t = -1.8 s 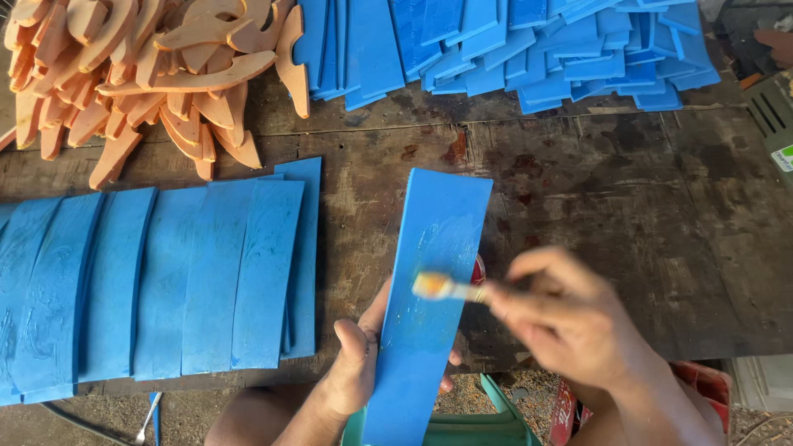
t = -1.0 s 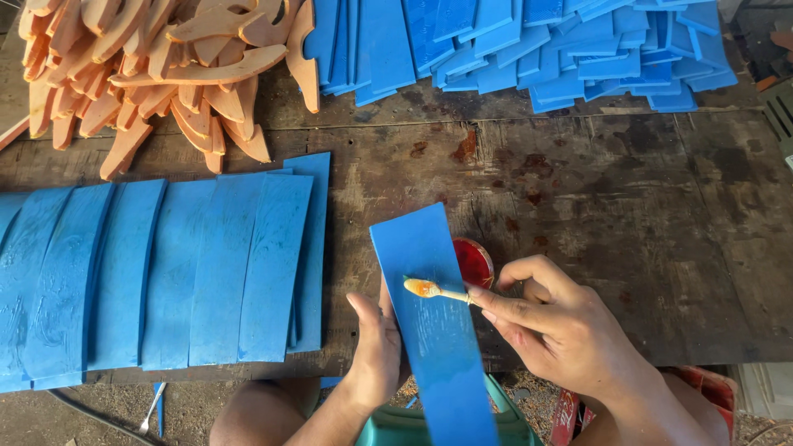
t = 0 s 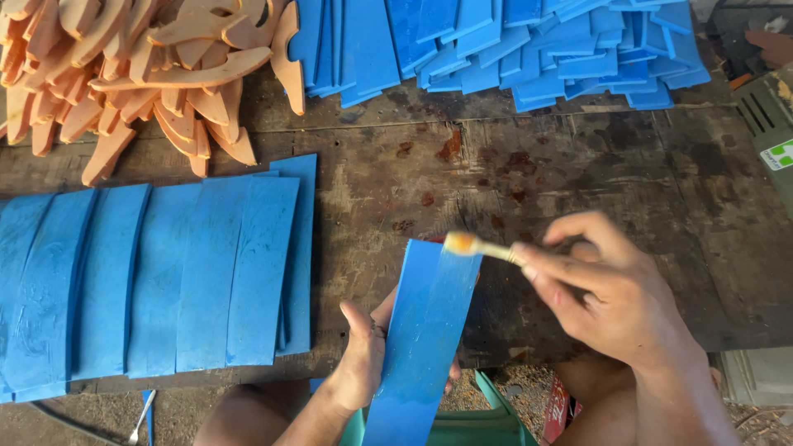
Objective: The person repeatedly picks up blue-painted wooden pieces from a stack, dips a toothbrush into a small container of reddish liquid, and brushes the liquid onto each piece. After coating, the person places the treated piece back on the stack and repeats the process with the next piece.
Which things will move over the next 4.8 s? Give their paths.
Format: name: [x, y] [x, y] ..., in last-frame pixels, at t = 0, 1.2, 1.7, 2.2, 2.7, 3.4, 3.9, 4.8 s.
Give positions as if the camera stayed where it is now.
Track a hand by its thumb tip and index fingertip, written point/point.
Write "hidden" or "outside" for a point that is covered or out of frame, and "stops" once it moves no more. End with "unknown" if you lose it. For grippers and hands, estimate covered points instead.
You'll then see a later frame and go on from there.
cream and green toothbrush: [498, 251] [488, 232] [463, 285] [443, 325] [478, 288] [578, 196] [540, 226] [476, 274]
blue rectangular strip: [420, 353] [420, 355] [400, 343] [403, 340] [372, 302] [445, 348] [364, 284] [323, 270]
left hand: [340, 304]/[447, 277] [345, 326]/[433, 277] [311, 301]/[428, 279] [306, 298]/[427, 289] [259, 290]/[368, 247] [389, 320]/[444, 343] [336, 268]/[372, 240] [289, 268]/[327, 234]
right hand: [532, 278]/[517, 253] [522, 268]/[513, 242] [492, 305]/[473, 288] [484, 336]/[464, 323] [467, 357]/[463, 319] [528, 257]/[527, 223] [545, 254]/[559, 212] [517, 316]/[515, 298]

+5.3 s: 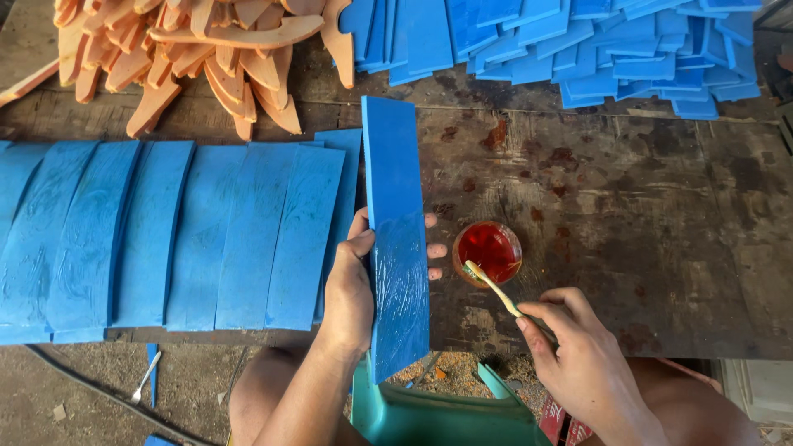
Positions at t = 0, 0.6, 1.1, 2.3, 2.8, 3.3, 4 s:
cream and green toothbrush: [502, 295] [485, 316] [545, 231] [527, 254] [538, 243] [568, 213] [512, 281]
blue rectangular strip: [396, 238] [389, 237] [419, 260] [464, 286] [466, 289] [474, 294] [463, 314]
left hand: [368, 230]/[403, 203] [360, 231]/[396, 203] [350, 222]/[423, 207] [385, 270]/[453, 232] [387, 263]/[452, 224] [402, 287]/[460, 236] [392, 264]/[461, 235]
right hand: [519, 323]/[521, 305] [523, 337]/[510, 334] [575, 262]/[565, 236] [558, 275]/[550, 258] [571, 263]/[566, 243] [599, 233]/[605, 213] [538, 296]/[528, 284]

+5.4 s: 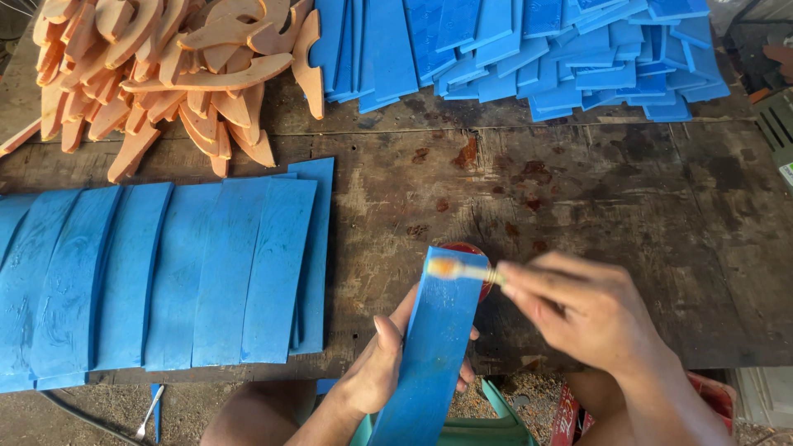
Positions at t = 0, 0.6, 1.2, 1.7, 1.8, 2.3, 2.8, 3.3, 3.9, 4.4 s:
cream and green toothbrush: [478, 274] [498, 271] [446, 355] [440, 371] [442, 357] [457, 335] [469, 332] [466, 336] [500, 321] [497, 309]
blue rectangular strip: [431, 353] [427, 353] [412, 340] [407, 340] [409, 340] [399, 338] [398, 336] [401, 336] [385, 321] [388, 267]
left hand: [374, 323]/[445, 275] [350, 317]/[432, 268] [327, 269]/[416, 245] [349, 259]/[436, 279] [351, 263]/[434, 271] [328, 257]/[419, 248] [327, 258]/[419, 250] [333, 260]/[417, 245] [299, 249]/[383, 228] [323, 246]/[384, 257]
right hand: [511, 296]/[502, 272] [521, 289]/[512, 264] [484, 366]/[463, 348] [476, 376]/[457, 365] [475, 363]/[462, 351] [489, 352]/[470, 332] [501, 345]/[485, 321] [503, 353]/[487, 332] [483, 385]/[481, 360] [466, 346]/[458, 332]

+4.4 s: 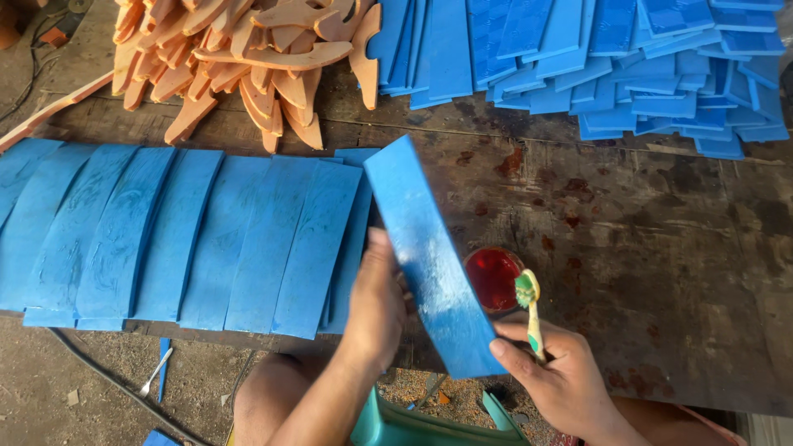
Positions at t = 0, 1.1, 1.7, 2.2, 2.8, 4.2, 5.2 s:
cream and green toothbrush: [533, 317] [521, 297] [529, 298] [635, 272] [586, 245] [499, 324] [536, 256]
blue rectangular strip: [431, 260] [185, 217] [181, 212] [173, 228] stops
blue rectangular strip: [450, 40] [450, 40] [450, 40] [450, 40] [414, 78] [385, 164] [419, 201]
left hand: [377, 229]/[427, 250] [205, 241]/[139, 227] [220, 223]/[150, 189] [445, 85]/[422, 78] [413, 88]/[423, 101] [365, 210]/[394, 191] [345, 208]/[415, 189]
right hand: [497, 349]/[489, 334] [494, 320]/[494, 301] [503, 322]/[501, 301] [590, 288]/[594, 274] [610, 272]/[620, 241] [518, 353]/[521, 333] [561, 294]/[550, 265]

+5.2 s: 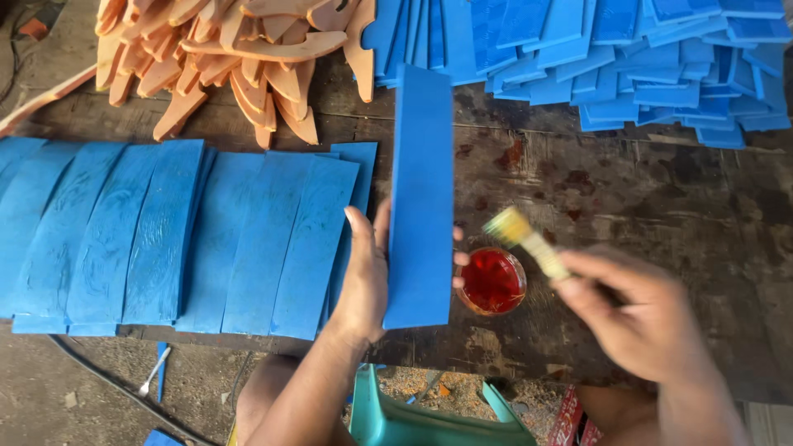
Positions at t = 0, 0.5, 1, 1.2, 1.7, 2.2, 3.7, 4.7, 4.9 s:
cream and green toothbrush: [543, 254] [505, 268] [505, 308] [563, 244] [560, 247] [481, 309] [508, 301] [455, 330] [481, 306]
blue rectangular strip: [421, 198] [494, 236] [499, 240] [500, 241] [499, 242] [473, 224] [481, 222] [363, 204] [349, 200]
left hand: [345, 208]/[417, 186] [398, 242]/[484, 232] [403, 253]/[489, 238] [403, 255]/[489, 238] [404, 259]/[489, 240] [376, 232]/[478, 218] [367, 242]/[485, 219] [329, 233]/[399, 199] [320, 231]/[385, 191]
right hand: [569, 292]/[557, 262] [536, 290]/[523, 271] [544, 314]/[528, 297] [585, 273]/[576, 249] [583, 279]/[580, 254] [518, 331]/[498, 309] [545, 323]/[524, 308] [489, 361]/[474, 328] [505, 344]/[494, 313]

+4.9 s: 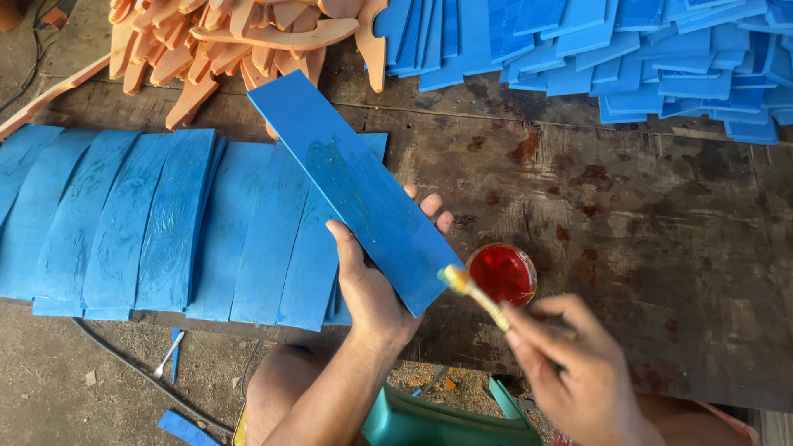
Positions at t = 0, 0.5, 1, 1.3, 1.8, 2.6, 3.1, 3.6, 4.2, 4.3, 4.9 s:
cream and green toothbrush: [488, 304] [453, 327] [521, 286] [509, 297] [501, 305] [525, 291] [523, 365] [560, 238] [562, 277] [571, 261] [596, 243]
blue rectangular strip: [356, 192] [353, 184] [392, 192] [443, 207] [454, 217] [450, 220] [435, 209] [510, 258] [507, 248] [505, 248] [516, 251]
left hand: [325, 223]/[392, 184] [322, 220]/[396, 183] [345, 216]/[438, 197] [386, 221]/[475, 221] [396, 227]/[480, 234] [389, 220]/[481, 226] [378, 215]/[470, 217] [430, 255]/[523, 273] [449, 251]/[524, 279] [451, 255]/[521, 279] [456, 257]/[519, 254]
right hand: [512, 343]/[501, 311] [487, 357]/[476, 324] [547, 325]/[538, 291] [554, 333]/[531, 303] [550, 337]/[524, 312] [562, 326]/[544, 297] [556, 376]/[524, 358] [587, 276]/[574, 249] [601, 305]/[589, 272] [610, 292]/[596, 262] [626, 278]/[630, 251]

